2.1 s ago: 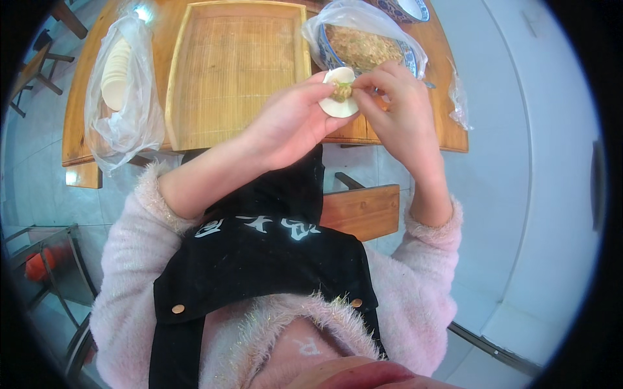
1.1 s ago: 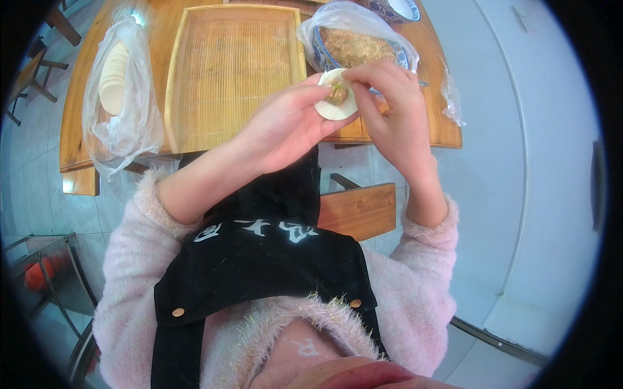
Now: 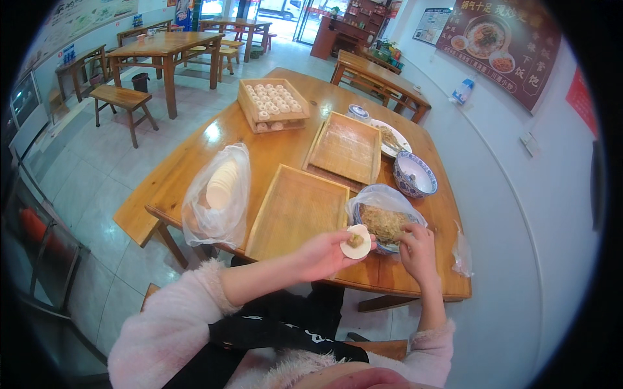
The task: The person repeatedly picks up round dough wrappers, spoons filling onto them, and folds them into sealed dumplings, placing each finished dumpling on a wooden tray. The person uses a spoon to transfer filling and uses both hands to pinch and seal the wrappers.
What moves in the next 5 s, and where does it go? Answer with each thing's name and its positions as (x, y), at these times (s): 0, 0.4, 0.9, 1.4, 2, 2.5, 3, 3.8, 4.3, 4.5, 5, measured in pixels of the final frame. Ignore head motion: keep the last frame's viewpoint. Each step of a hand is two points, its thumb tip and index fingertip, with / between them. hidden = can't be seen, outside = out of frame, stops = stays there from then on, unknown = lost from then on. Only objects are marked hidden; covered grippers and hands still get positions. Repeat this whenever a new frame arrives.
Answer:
round dough wrapper with filling (dumpling): (355, 242) (355, 242) (352, 245) (349, 256) (348, 252) (348, 250) (348, 248) (350, 248) (349, 245) stops
left hand: (351, 233)/(368, 232) (350, 231)/(367, 231) (344, 230)/(363, 230) (342, 242)/(361, 243) (340, 239)/(359, 240) (335, 238)/(355, 239) (330, 236)/(356, 236) (341, 246)/(354, 234) (339, 236)/(352, 228) (341, 234)/(354, 228) (339, 228)/(355, 222)
right hand: (406, 243)/(402, 240) (414, 239)/(409, 231) (379, 257)/(380, 243) (352, 272)/(352, 266) (344, 267)/(346, 262) (345, 256)/(353, 257) (348, 251)/(355, 251) (350, 249)/(363, 247) (350, 250)/(362, 247) (351, 249)/(365, 245) (358, 256)/(362, 242)

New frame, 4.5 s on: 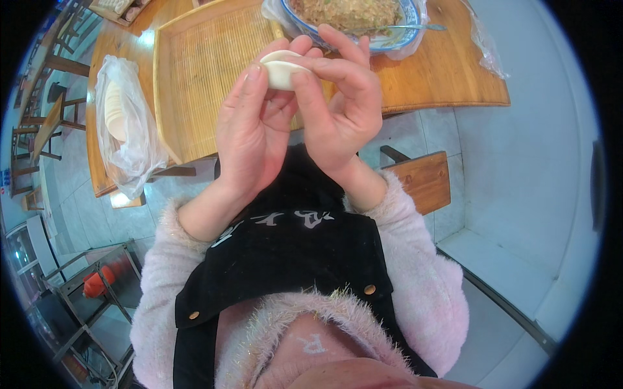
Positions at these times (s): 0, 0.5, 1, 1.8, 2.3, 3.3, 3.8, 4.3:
round dough wrapper with filling (dumpling): (283, 71) (285, 68) (288, 75) (296, 97) (286, 97) (290, 103) stops
left hand: (251, 66)/(281, 38) (238, 60)/(275, 28) (238, 69)/(290, 34) (263, 99)/(266, 89) (264, 95)/(268, 81) (281, 101)/(282, 92) (282, 100)/(288, 94) (278, 95)/(290, 94)
right hand: (291, 78)/(309, 61) (304, 89)/(304, 57) (313, 89)/(314, 72) (313, 106)/(306, 72) (311, 97)/(306, 86) (299, 92)/(295, 81) (299, 97)/(301, 90) (309, 97)/(311, 94)

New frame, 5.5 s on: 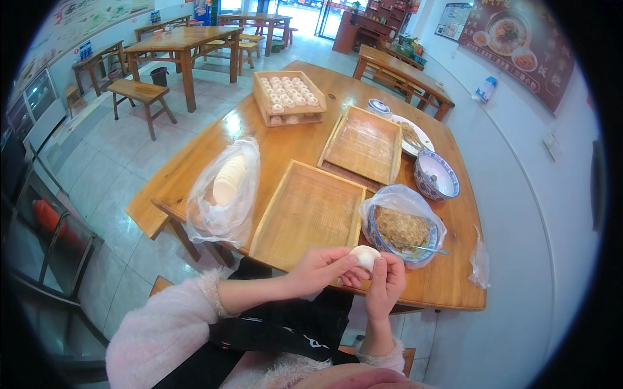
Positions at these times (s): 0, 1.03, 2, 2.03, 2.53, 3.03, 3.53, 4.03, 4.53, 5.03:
round dough wrapper with filling (dumpling): (364, 258) (354, 269) (360, 258) (360, 259) (358, 268) (356, 274) (353, 273) (353, 267) (350, 258) (350, 255)
left hand: (353, 257)/(367, 262) (354, 268)/(356, 276) (349, 258)/(363, 254) (349, 259)/(363, 255) unknown
right hand: (377, 261)/(375, 257) (362, 266)/(362, 267) (372, 260)/(369, 253) (372, 260)/(368, 253) (374, 270)/(368, 257) (373, 279)/(371, 269) (358, 282)/(363, 263) (347, 282)/(362, 260) (343, 271)/(358, 250) (346, 263)/(363, 243)

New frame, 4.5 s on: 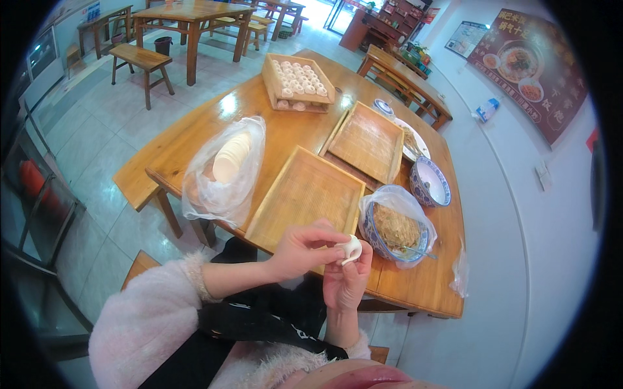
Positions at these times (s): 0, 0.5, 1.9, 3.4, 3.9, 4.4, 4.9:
round dough wrapper with filling (dumpling): (350, 250) (350, 247) (308, 177) (299, 164) stops
left hand: (340, 255)/(348, 241) (338, 257)/(345, 243) (279, 239)/(284, 209) (243, 251)/(248, 243) (236, 248)/(241, 241) (199, 180)/(204, 171) (215, 175)/(216, 169)
right hand: (342, 263)/(358, 243) (345, 255)/(363, 237) (311, 182)/(310, 176) (233, 171)/(223, 159) (231, 170)/(224, 161) (231, 169)/(226, 159) (234, 172)/(233, 165)

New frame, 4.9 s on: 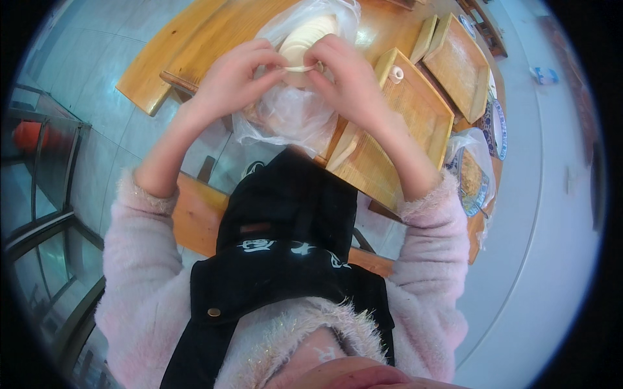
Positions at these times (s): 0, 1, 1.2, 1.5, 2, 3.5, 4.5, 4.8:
round white dough wrapper: (298, 71) (309, 79) (311, 79) (310, 77) (302, 80) (294, 87) (341, 136) (364, 168)
round white dough wrapper: (297, 69) (306, 78) (308, 77) (307, 76) (298, 80) (292, 67) stops
left hand: (281, 75)/(281, 64) (294, 84)/(299, 83) (299, 84)/(297, 83) (304, 85)/(297, 84) (294, 80)/(291, 83) (291, 69)/(287, 62) (325, 121)/(348, 113) (365, 144)/(370, 139)
right hand: (312, 71)/(313, 63) (317, 78)/(305, 83) (317, 78)/(308, 85) (317, 79)/(307, 85) (314, 82)/(303, 86) (299, 88)/(294, 90) (354, 146)/(358, 140) (383, 177)/(387, 170)

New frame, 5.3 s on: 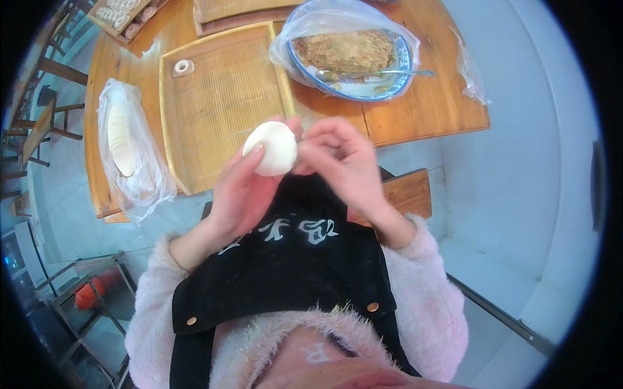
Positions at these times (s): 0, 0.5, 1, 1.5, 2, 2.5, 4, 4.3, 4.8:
round white dough wrapper: (271, 149) (305, 153) (306, 143) (311, 127) (313, 114) (312, 114) (295, 105) (299, 108) (301, 111)
long metal spoon: (391, 73) (384, 71) (397, 95) (377, 99) (378, 103) (383, 102) (394, 96) (383, 115) (377, 127)
left hand: (260, 143)/(278, 118) (301, 147)/(317, 128) (296, 131)/(318, 119) (297, 111)/(321, 105) (299, 97)/(325, 94) (297, 96)/(323, 95) (270, 80)/(306, 78) (279, 89)/(313, 83) (286, 99)/(315, 86)
right hand: (309, 143)/(314, 132) (405, 64)/(400, 68) (426, 109)/(417, 95) (386, 127)/(385, 110) (388, 120)/(384, 108) (404, 117)/(396, 110) (461, 111)/(441, 100) (444, 133)/(427, 122) (441, 152)/(424, 140)

